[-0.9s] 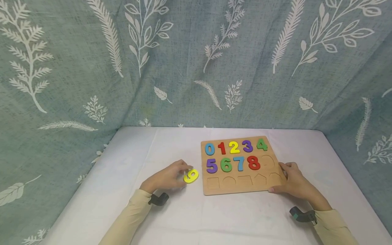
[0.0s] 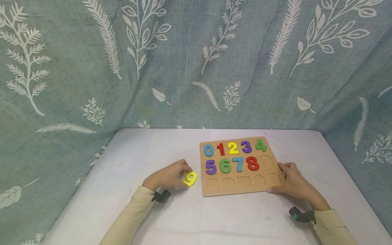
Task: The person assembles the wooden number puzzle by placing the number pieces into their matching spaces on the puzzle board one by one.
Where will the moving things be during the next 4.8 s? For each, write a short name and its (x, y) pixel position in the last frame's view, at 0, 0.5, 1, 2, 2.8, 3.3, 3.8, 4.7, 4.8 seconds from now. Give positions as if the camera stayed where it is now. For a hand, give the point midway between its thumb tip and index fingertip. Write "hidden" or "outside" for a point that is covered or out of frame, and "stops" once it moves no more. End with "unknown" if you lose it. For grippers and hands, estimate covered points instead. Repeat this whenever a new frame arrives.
yellow number 9 piece: (190, 179) (190, 177) (192, 170) (212, 157) (242, 147) (255, 148) (262, 151) (267, 159) (267, 160)
left hand: (184, 180) (183, 178) (185, 171) (205, 159) (235, 152) (247, 154) (254, 155) (258, 162) (258, 163)

